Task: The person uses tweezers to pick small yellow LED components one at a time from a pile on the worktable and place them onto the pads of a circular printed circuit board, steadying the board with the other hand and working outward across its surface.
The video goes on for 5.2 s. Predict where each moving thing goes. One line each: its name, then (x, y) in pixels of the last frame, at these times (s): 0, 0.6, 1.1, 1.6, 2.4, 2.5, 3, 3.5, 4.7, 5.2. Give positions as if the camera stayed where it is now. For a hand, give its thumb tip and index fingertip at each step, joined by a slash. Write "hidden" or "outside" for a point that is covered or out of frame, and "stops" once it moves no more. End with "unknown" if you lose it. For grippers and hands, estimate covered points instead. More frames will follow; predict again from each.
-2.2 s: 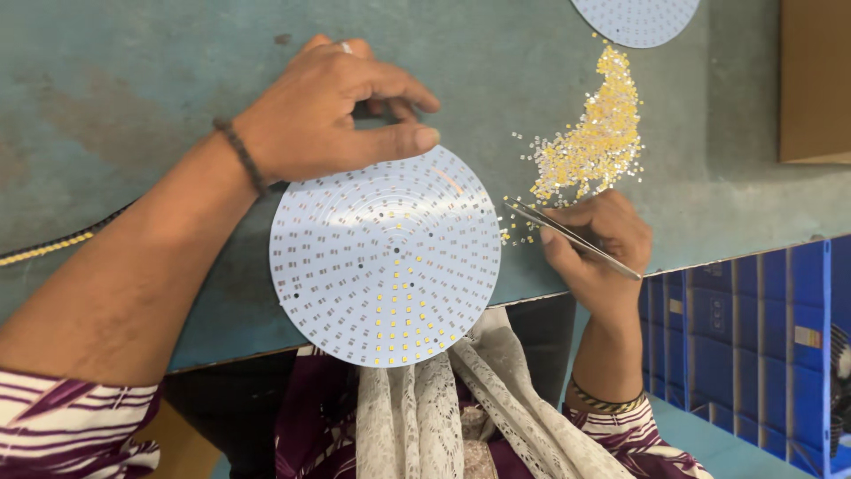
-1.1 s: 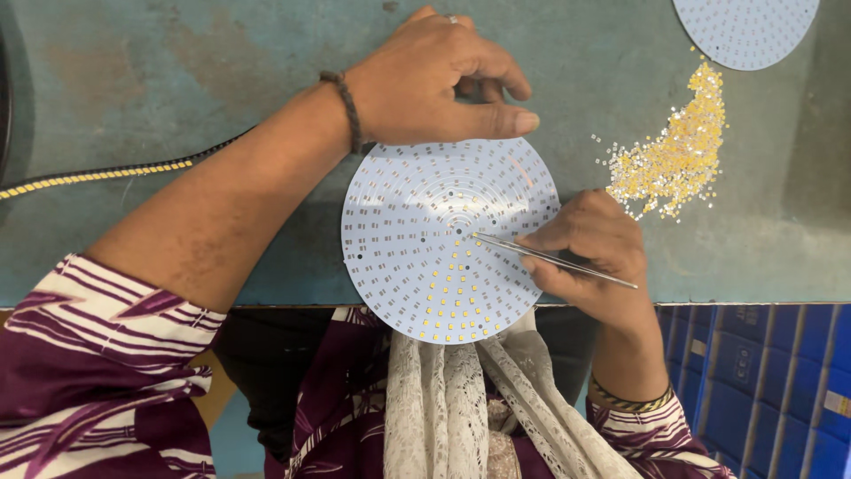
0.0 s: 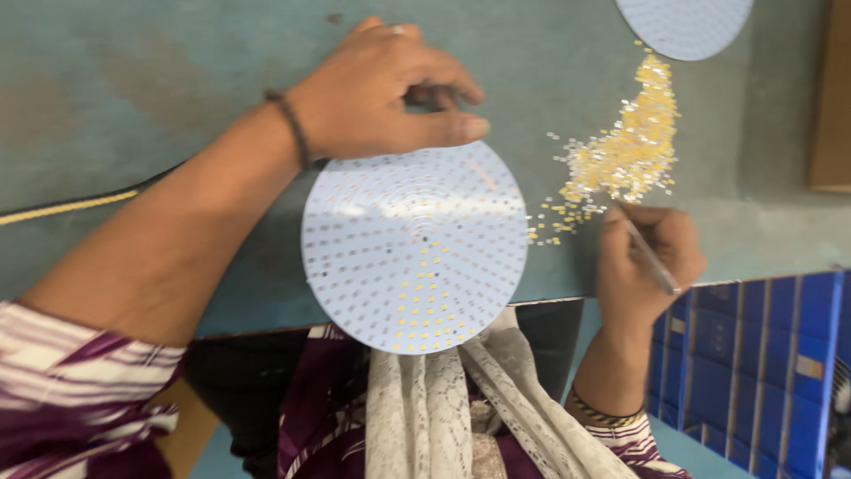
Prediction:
metal tweezers: (645, 246) (590, 265) (588, 261) (537, 281) (593, 246) (598, 248) (592, 253) (599, 255) (591, 254) (551, 265)
small yellow LED chip: hidden (525, 216) (525, 216) (456, 252) hidden hidden hidden hidden hidden hidden
small yellow LED chip: hidden hidden hidden hidden hidden hidden hidden hidden (529, 208) (469, 246)
left hand: (476, 139)/(466, 103) (460, 149)/(460, 104) (463, 149)/(463, 105) (479, 139)/(468, 99) (464, 148)/(463, 105) (463, 146)/(462, 106) (464, 148)/(463, 106) (465, 145)/(464, 106) (466, 147)/(464, 105) (478, 144)/(467, 100)
right hand: (613, 211)/(622, 215) (558, 246)/(575, 242) (558, 245)/(574, 240) (503, 276)/(517, 267) (564, 233)/(576, 224) (567, 232)/(579, 223) (558, 237)/(573, 229) (566, 237)/(579, 229) (564, 238)/(578, 236) (517, 266)/(529, 255)

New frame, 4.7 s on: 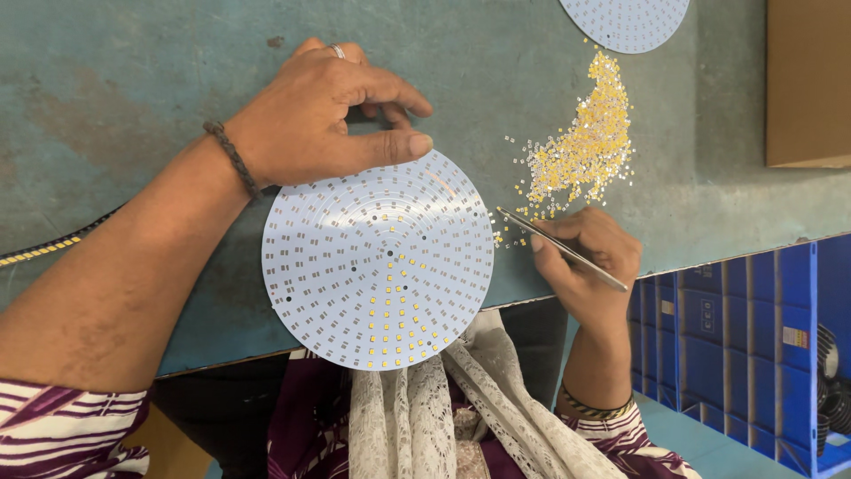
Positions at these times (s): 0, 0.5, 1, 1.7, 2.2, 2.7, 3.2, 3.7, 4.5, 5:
metal tweezers: (562, 249) (522, 264) (573, 237) (576, 243) (569, 254) (528, 270) (577, 257) (577, 255) (532, 285) (487, 329)
small yellow LED chip: (499, 209) (441, 252) hidden hidden hidden hidden hidden hidden hidden hidden
small yellow LED chip: hidden hidden hidden hidden (495, 231) (446, 259) stops
left hand: (423, 157)/(420, 115) (435, 152)/(424, 108) (429, 152)/(422, 112) (419, 159)/(417, 116) (422, 153)/(419, 112) (428, 151)/(422, 111) (418, 158)/(417, 115) (419, 158)/(418, 115) (432, 149)/(422, 107) (438, 144)/(426, 104)
right hand: (535, 236)/(548, 233) (490, 268)/(500, 256) (535, 233)/(546, 223) (543, 236)/(558, 226) (531, 246)/(541, 235) (498, 274)/(504, 261) (549, 252)/(562, 245) (549, 246)/(558, 235) (496, 282)/(512, 275) (459, 309)/(480, 311)

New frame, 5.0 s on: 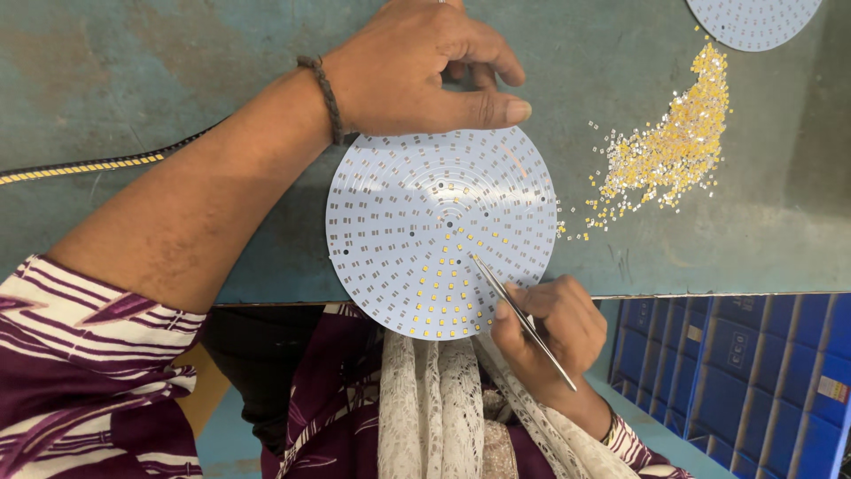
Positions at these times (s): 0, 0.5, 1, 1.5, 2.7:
metal tweezers: (524, 322) (599, 299) (602, 295) (602, 297) (598, 310)
left hand: (514, 123)/(505, 78) (499, 130)/(499, 84) (489, 136)/(494, 86) (489, 135)/(495, 85) (494, 125)/(496, 79)
right hand: (498, 297)/(520, 303) (573, 268)/(587, 274) (577, 270)/(596, 277) (577, 275)/(597, 283) (573, 279)/(587, 286)

